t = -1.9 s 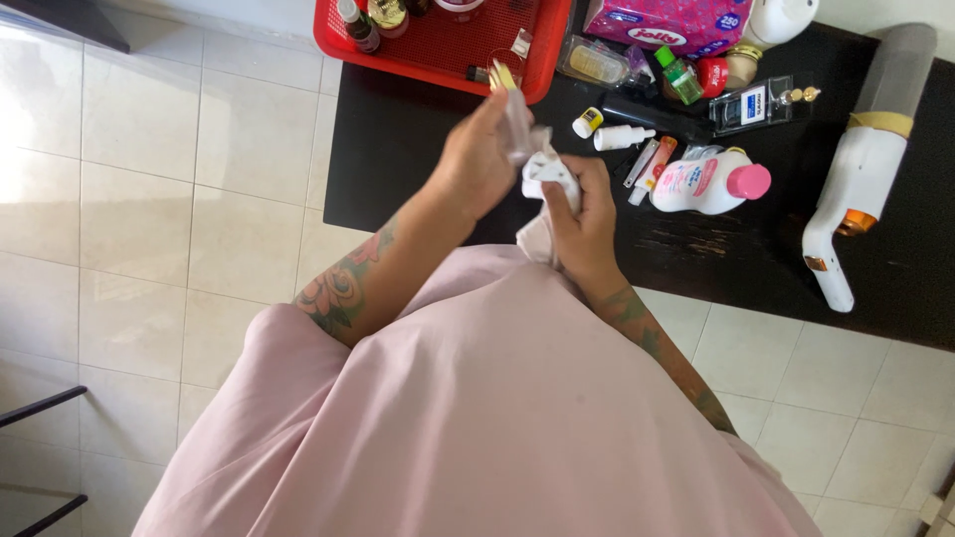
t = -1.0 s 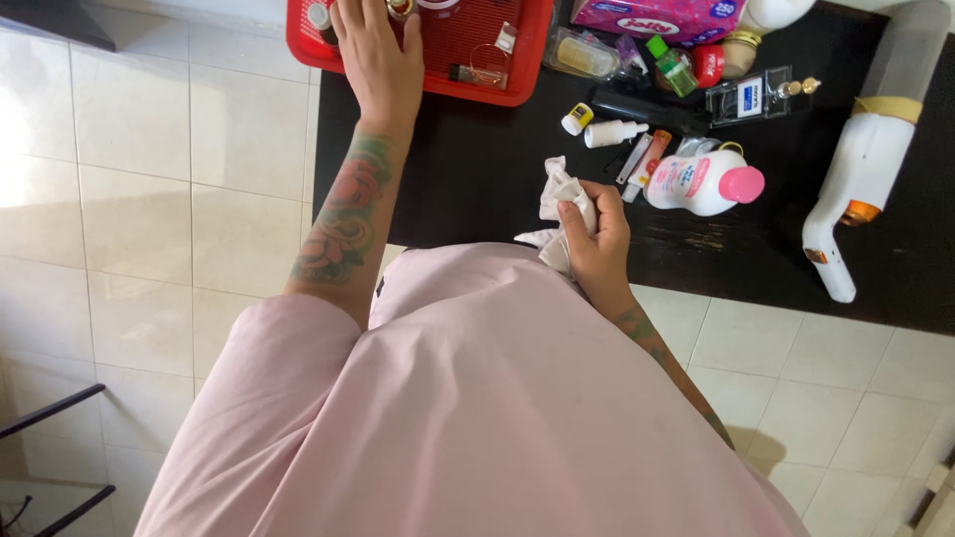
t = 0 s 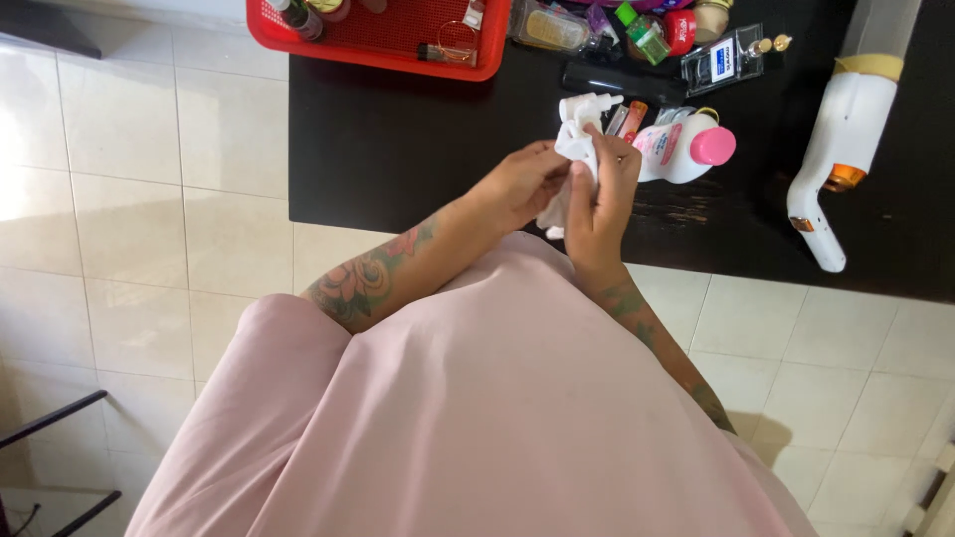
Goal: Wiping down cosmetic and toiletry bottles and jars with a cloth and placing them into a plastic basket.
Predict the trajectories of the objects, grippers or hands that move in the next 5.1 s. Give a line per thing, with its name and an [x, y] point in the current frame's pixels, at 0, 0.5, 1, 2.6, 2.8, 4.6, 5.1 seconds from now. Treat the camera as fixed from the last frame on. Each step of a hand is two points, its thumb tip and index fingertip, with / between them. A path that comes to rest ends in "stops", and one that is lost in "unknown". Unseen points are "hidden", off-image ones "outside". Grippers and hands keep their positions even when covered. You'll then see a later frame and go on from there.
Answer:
white wiping cloth: [575, 157] [575, 173] [577, 202] [584, 195] [553, 184] [512, 187] [518, 183]
left hand: [569, 144]/[578, 148] [563, 147]/[560, 167] [580, 178]/[576, 165] [556, 168]/[545, 146] [557, 192]/[535, 135] unknown
right hand: [588, 163]/[594, 137] [589, 169]/[581, 151] [603, 174]/[595, 158] [585, 177]/[590, 167] [558, 181]/[566, 170] [506, 173]/[514, 169] [513, 176]/[520, 170]

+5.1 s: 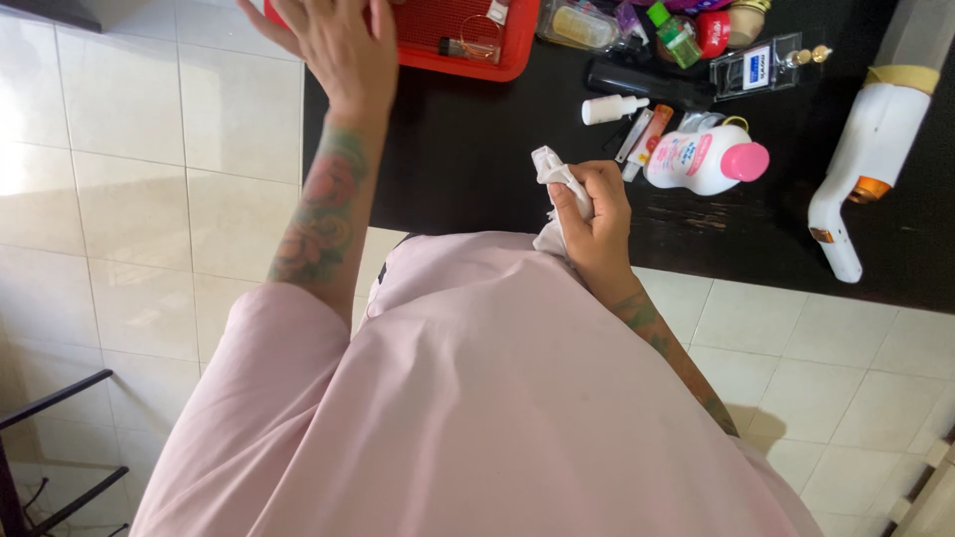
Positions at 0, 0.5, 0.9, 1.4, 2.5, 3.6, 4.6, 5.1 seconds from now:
white wiping cloth: [558, 194] [609, 224] [626, 229] [654, 160] [550, 107] [518, 79] [548, 176] [623, 188]
small white spray bottle: [612, 109] [632, 104] [625, 118] hidden hidden hidden outside [427, 11]
right hand: [555, 187]/[560, 180] [616, 206]/[622, 194] [637, 213]/[643, 201] [662, 169]/[688, 139] [562, 121]/[560, 104] [535, 111]/[540, 77] [589, 154]/[572, 169] [647, 179]/[648, 179]

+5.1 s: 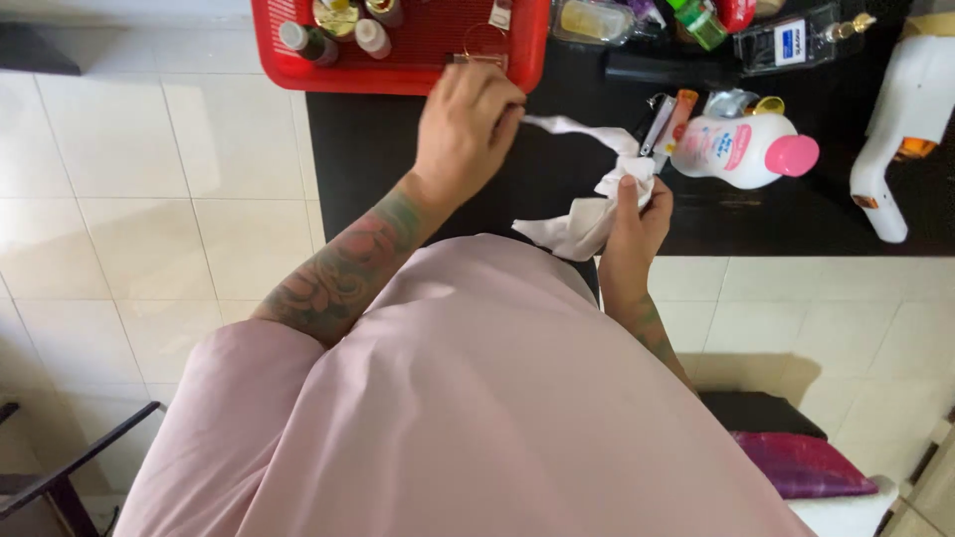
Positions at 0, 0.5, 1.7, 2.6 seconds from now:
white wiping cloth: [600, 197] [657, 242] [664, 116] [642, 82]
orange tube with white cap: [676, 122] hidden hidden [593, 134]
left hand: [517, 111]/[513, 96] [673, 140]/[692, 131] [646, 184]/[644, 143] [589, 153]/[606, 93]
right hand: [627, 181]/[631, 176] [690, 239]/[691, 234] [652, 155]/[706, 111] [615, 119]/[630, 66]

